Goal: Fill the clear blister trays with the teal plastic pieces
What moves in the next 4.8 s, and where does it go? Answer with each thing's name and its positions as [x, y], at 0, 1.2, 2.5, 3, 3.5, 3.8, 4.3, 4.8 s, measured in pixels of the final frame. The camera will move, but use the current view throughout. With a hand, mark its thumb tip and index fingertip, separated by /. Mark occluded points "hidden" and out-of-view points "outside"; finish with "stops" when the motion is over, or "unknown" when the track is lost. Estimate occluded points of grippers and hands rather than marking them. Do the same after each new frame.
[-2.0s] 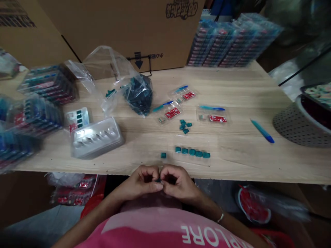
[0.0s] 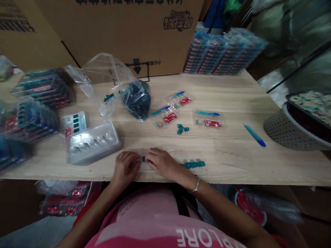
clear blister tray: [143, 158] [143, 158] [143, 158] [143, 158] [143, 158] [143, 158] [143, 158] [151, 150]
teal plastic piece: hidden [156, 159] [156, 159] [156, 159] [156, 159] [156, 159] [156, 159] [156, 151]
teal plastic piece: [143, 159] [144, 139] stops
teal plastic piece: hidden [151, 181] hidden [138, 140] stops
teal plastic piece: hidden [185, 131] [167, 149] [137, 174] [134, 160] [135, 158] [135, 157] [135, 150]
left hand: [138, 161]/[140, 159] [149, 182]/[146, 175] [147, 166]/[148, 162] [138, 172]/[138, 176] [128, 170]/[129, 174] [127, 190]/[128, 194] [124, 190]/[127, 194] [151, 167]/[155, 152]
right hand: [149, 161]/[148, 165] [155, 182]/[152, 182] [172, 152]/[168, 148] [142, 177]/[141, 179] [135, 161]/[135, 162] [136, 158]/[134, 158] [155, 146]/[150, 140] [187, 134]/[182, 132]

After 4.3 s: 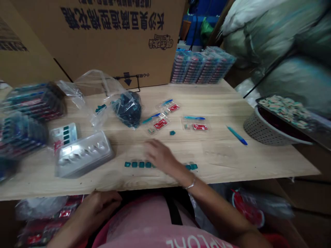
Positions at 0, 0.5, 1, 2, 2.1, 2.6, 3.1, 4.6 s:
clear blister tray: [185, 165] [185, 165] [184, 158] [172, 144] stops
clear blister tray: [141, 163] [143, 157] [137, 146] stops
clear blister tray: [220, 157] [220, 157] [222, 156] [177, 165] stops
teal plastic piece: [148, 165] [149, 157] [143, 145] stops
teal plastic piece: [128, 164] [128, 158] [124, 153] stops
teal plastic piece: [172, 133] [172, 133] [172, 133] [160, 148] [157, 151] [192, 156] [201, 159] [154, 178]
left hand: [117, 200]/[120, 204] [145, 174]/[148, 158] [178, 172]/[183, 159] [161, 151]/[167, 149] [159, 153]/[163, 146] [101, 95]/[104, 96] unknown
right hand: [147, 152]/[141, 146] [177, 139]/[173, 136] [218, 154]/[215, 150] [174, 169]/[171, 168] [169, 165]/[166, 160] [192, 155]/[192, 154] [204, 156]/[202, 156] [155, 184]/[157, 186]

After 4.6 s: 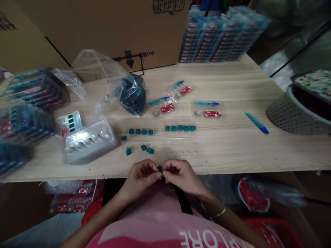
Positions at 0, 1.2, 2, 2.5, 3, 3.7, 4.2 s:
teal plastic piece: [160, 168] [165, 175] [169, 160] [168, 154] stops
teal plastic piece: [151, 151] [151, 151] [151, 151] [151, 151] [151, 150] [177, 163] [176, 156]
left hand: [163, 173]/[157, 173] [163, 176]/[163, 173] [161, 167]/[168, 163] [141, 149]/[145, 150] [147, 155]/[148, 152] [171, 168]/[172, 167] [142, 149]/[144, 151]
right hand: [161, 174]/[163, 175] [168, 181]/[170, 182] [172, 164]/[170, 165] [170, 157]/[167, 156] [151, 154]/[147, 151] [179, 166]/[178, 167] [177, 158]/[173, 158]

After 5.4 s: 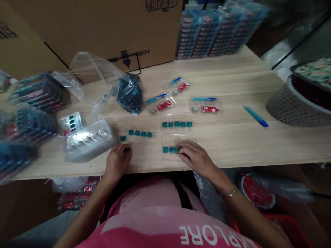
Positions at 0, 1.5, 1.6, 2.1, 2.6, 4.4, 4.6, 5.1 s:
clear blister tray: [137, 134] [143, 138] stops
teal plastic piece: [143, 134] [149, 136] stops
teal plastic piece: [137, 133] [143, 137] stops
teal plastic piece: [131, 132] [137, 139] stops
teal plastic piece: [123, 138] [134, 148] [141, 153] [156, 159] [177, 166] [201, 148] [206, 145] [177, 168]
teal plastic piece: [126, 150] hidden [192, 150] stops
left hand: [131, 150]/[132, 149] [133, 152]/[138, 149] [139, 155]/[143, 151] [152, 161]/[154, 158] [167, 169]/[166, 163] unknown
right hand: [180, 154]/[179, 156] [187, 159]/[180, 158] [174, 165]/[167, 164] [162, 164]/[156, 164] [184, 169]/[182, 172] [204, 153]/[201, 151] [208, 149]/[207, 148] [179, 165]/[178, 166]

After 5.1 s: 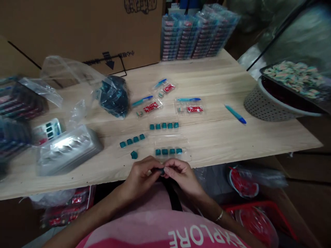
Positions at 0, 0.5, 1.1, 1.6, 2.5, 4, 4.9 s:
clear blister tray: [172, 149] [172, 149] [172, 149] [172, 149] [172, 149] [231, 146] [207, 110]
blister pack with blue pen and red parts: [190, 105] [190, 105] [190, 105] [190, 105] [190, 105] [207, 118] [202, 122]
teal plastic piece: [162, 172] [186, 150] [185, 151] [185, 151] [185, 151] hidden hidden
teal plastic piece: [134, 155] [134, 154] [134, 162] [118, 169] hidden hidden hidden
left hand: [161, 169]/[167, 170] [132, 159]/[133, 156] [136, 165]/[135, 160] [123, 169]/[121, 166] [113, 161]/[109, 149] [190, 134]/[204, 123] [188, 119]/[189, 115]
right hand: [164, 168]/[163, 169] [190, 155]/[185, 155] [155, 166]/[149, 167] [126, 171]/[124, 170] [114, 154]/[114, 155] [241, 159]/[241, 148] [203, 131]/[201, 109]

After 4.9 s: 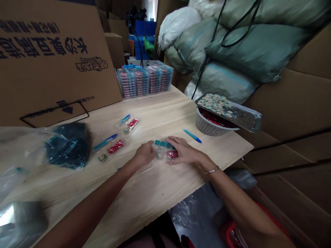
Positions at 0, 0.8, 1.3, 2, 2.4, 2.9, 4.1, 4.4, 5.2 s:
clear blister tray: [134, 167] [134, 167] [134, 167] [132, 177] [115, 149] [116, 151] [112, 151] stops
clear blister tray: [88, 210] [88, 210] [88, 210] [88, 210] [88, 210] [88, 210] outside [126, 194] [135, 168]
blister pack with blue pen and red parts: [168, 153] [170, 149] [170, 149] [174, 149] stops
blister pack with blue pen and red parts: [110, 147] [110, 147] [110, 147] [110, 147] [110, 147] [119, 155] [114, 154] stops
blister pack with blue pen and red parts: [129, 123] [129, 123] [129, 123] [129, 123] [129, 123] [130, 124] [137, 177] stops
left hand: [155, 153]/[156, 148] [156, 158]/[156, 138] [105, 162]/[105, 154] [121, 191]/[121, 173] [104, 155]/[101, 146] [110, 163]/[112, 155] outside [111, 202]/[109, 189] [135, 181]/[131, 167]
right hand: [171, 163]/[164, 140] [177, 163]/[166, 142] [167, 166]/[160, 146] [150, 176]/[134, 173] [126, 145]/[121, 135] [134, 130]/[130, 130] outside [147, 191]/[139, 179] [143, 167]/[136, 159]

